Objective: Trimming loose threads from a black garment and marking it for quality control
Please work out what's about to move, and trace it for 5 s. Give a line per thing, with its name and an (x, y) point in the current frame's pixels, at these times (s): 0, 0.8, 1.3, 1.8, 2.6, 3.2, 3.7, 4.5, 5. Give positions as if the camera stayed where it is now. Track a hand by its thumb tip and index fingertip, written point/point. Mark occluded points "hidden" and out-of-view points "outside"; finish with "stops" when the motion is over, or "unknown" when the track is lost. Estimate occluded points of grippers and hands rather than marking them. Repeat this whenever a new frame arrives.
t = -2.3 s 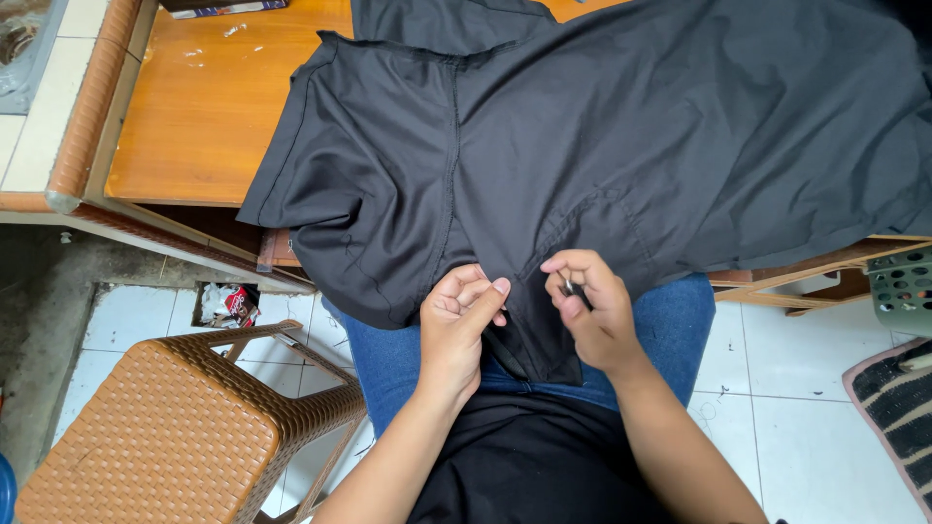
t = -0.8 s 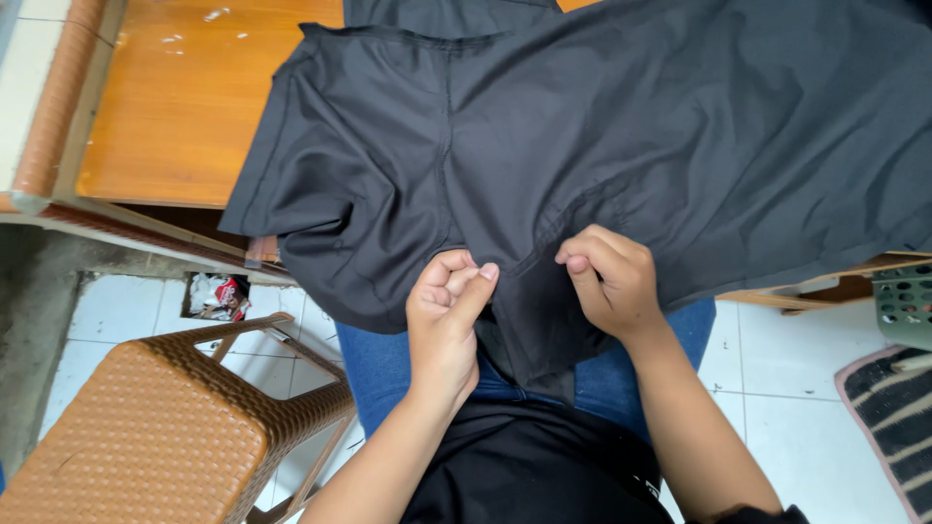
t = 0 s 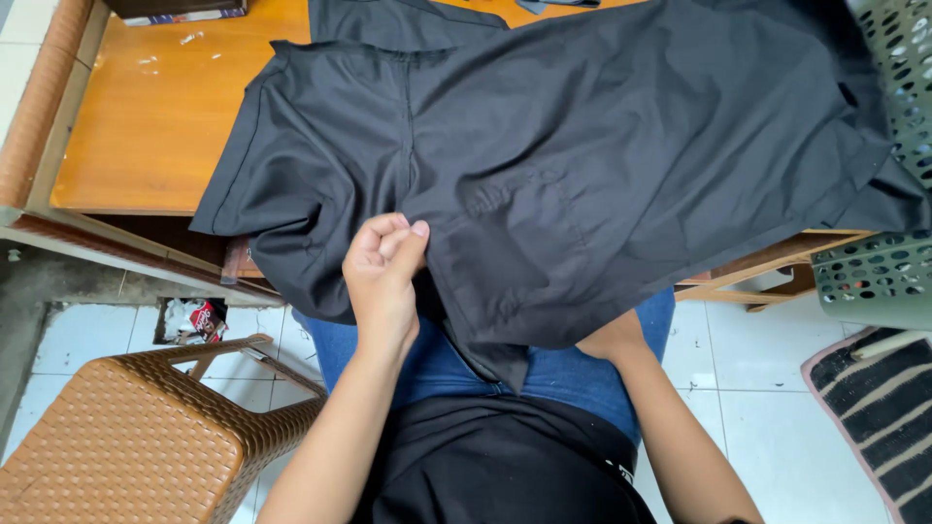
black garment: (561, 160) (564, 150) (545, 122) (554, 153) (519, 90) (517, 84) (521, 84) stops
small black thread snips: hidden hidden hidden hidden (511, 166) (469, 143) (468, 148) (466, 149) (512, 147)
left hand: (420, 226)/(406, 225) (388, 136)/(377, 137) (433, 188)/(417, 186) (407, 178)/(389, 180) (421, 172)/(398, 169) (436, 174)/(406, 168) (437, 176)/(411, 172) (441, 178)/(415, 173) (441, 178)/(419, 175)
right hand: (554, 320)/(565, 317) (552, 423)/(561, 416) unknown

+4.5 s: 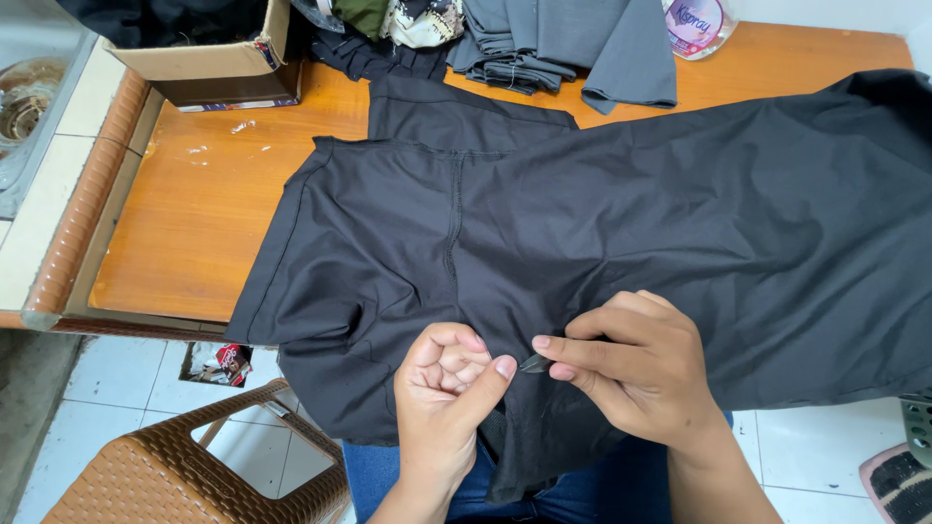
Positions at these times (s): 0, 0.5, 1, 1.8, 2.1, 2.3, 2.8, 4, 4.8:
black garment: (612, 266) (612, 269) (616, 271) (637, 309) (669, 324) (671, 313) (646, 309) (641, 302) (629, 287)
small black thread snips: (548, 361) (599, 349) (570, 430) outside outside outside outside (660, 491) (701, 492)
left hand: (508, 360)/(479, 358) (508, 359)/(483, 352) (437, 305)/(416, 314) (438, 300)/(420, 308) (442, 299)/(436, 299) (457, 299)/(437, 276) (438, 287)/(433, 275) stops
right hand: (552, 362)/(538, 349) (536, 400)/(558, 327) (535, 416)/(567, 440) (546, 514)/outside outside (463, 480)/(480, 468) outside/(503, 516) (629, 460)/(638, 499) (663, 447)/(684, 493)

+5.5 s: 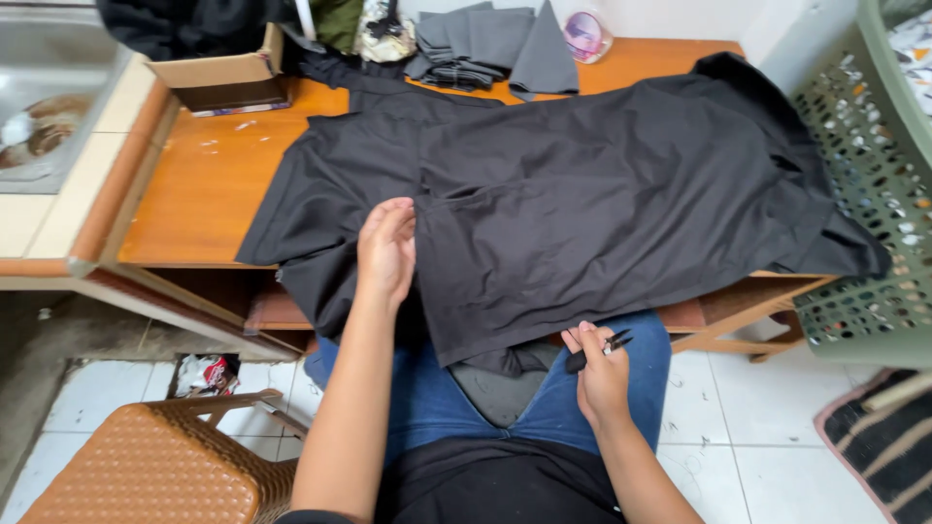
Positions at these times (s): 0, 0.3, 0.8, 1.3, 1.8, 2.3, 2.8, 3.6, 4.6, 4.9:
black garment: (561, 204) (560, 215) (558, 202) (553, 176) (544, 160) (553, 159) (566, 180) (581, 197) (574, 204) (572, 215)
small black thread snips: (600, 351) (665, 362) (854, 198) (762, 51) (671, 180) (575, 317) (579, 362) (571, 388) (574, 389) (649, 384)
left hand: (405, 208)/(406, 203) (407, 209)/(405, 208) (472, 268)/(445, 196) (408, 62)/(388, 89) (404, 93)/(389, 112) (505, 184)/(487, 153) (466, 180)/(468, 180) (561, 249)/(554, 261) (303, 303)/(293, 296) (317, 296)/(317, 320)
right hand: (582, 327)/(596, 353) (630, 335)/(655, 371) (781, 164)/(818, 214) (722, 39)/(735, 61) (545, 249)/(595, 254) (527, 304)/(570, 322) (534, 351)/(570, 376) (528, 375)/(564, 402) (531, 379)/(569, 404) (602, 362)/(608, 363)

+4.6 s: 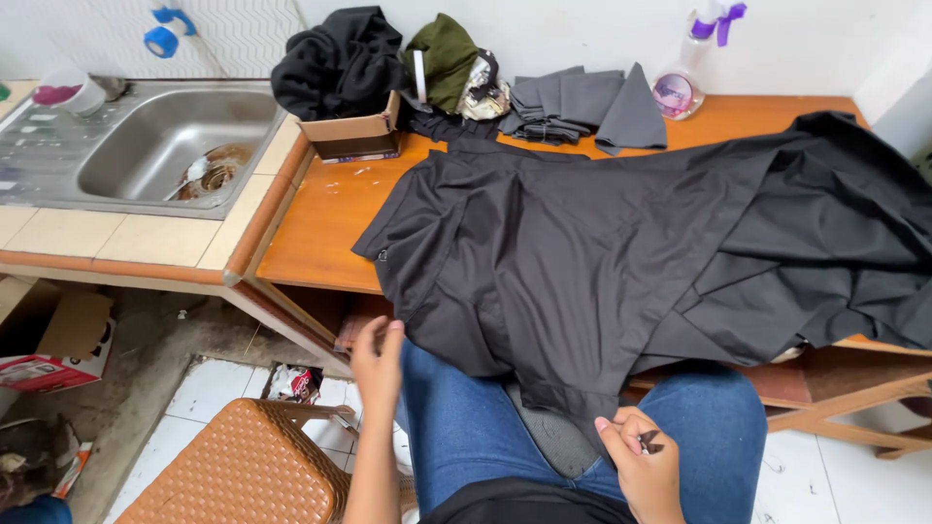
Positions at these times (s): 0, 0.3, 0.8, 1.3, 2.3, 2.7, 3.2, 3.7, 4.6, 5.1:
black garment: (655, 255) (653, 265) (671, 285) (668, 281) (654, 284) (647, 283) (639, 275) (624, 271) (642, 279) (641, 280)
small black thread snips: (648, 441) (734, 449) (890, 488) (859, 483) (830, 470) (819, 473) (591, 380) (609, 381) (564, 387) (550, 376)
left hand: (395, 326)/(387, 319) (409, 320)/(406, 341) (466, 342)/(464, 339) (513, 329)/(516, 319) (516, 392)/(520, 398) (510, 392)/(518, 403) (537, 406)/(547, 408) (523, 398)/(525, 403) (529, 390)/(534, 396) (531, 392)/(536, 399)
right hand: (603, 424)/(641, 456) (680, 419)/(687, 421) (826, 464)/(834, 464) (805, 461)/(812, 473) (790, 452)/(811, 484) (797, 426)/(800, 473) (539, 380)/(587, 399) (559, 377)/(606, 399) (560, 391)/(555, 369) (551, 381)/(547, 360)

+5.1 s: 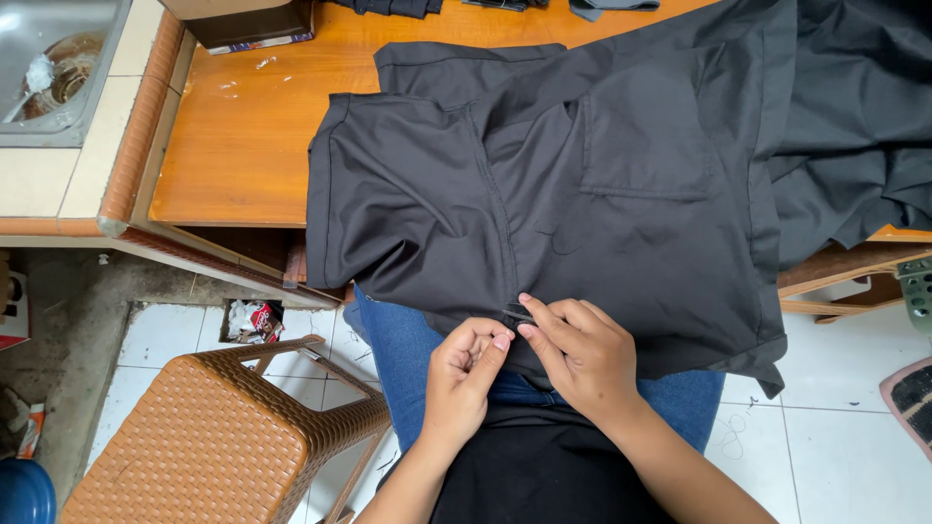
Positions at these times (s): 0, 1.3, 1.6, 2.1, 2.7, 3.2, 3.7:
left hand: (504, 338)/(510, 344) (496, 344)/(494, 332) (500, 345)/(499, 323) (501, 345)/(501, 321) (502, 346)/(504, 323) (505, 344)/(502, 320) (498, 335)/(495, 314)

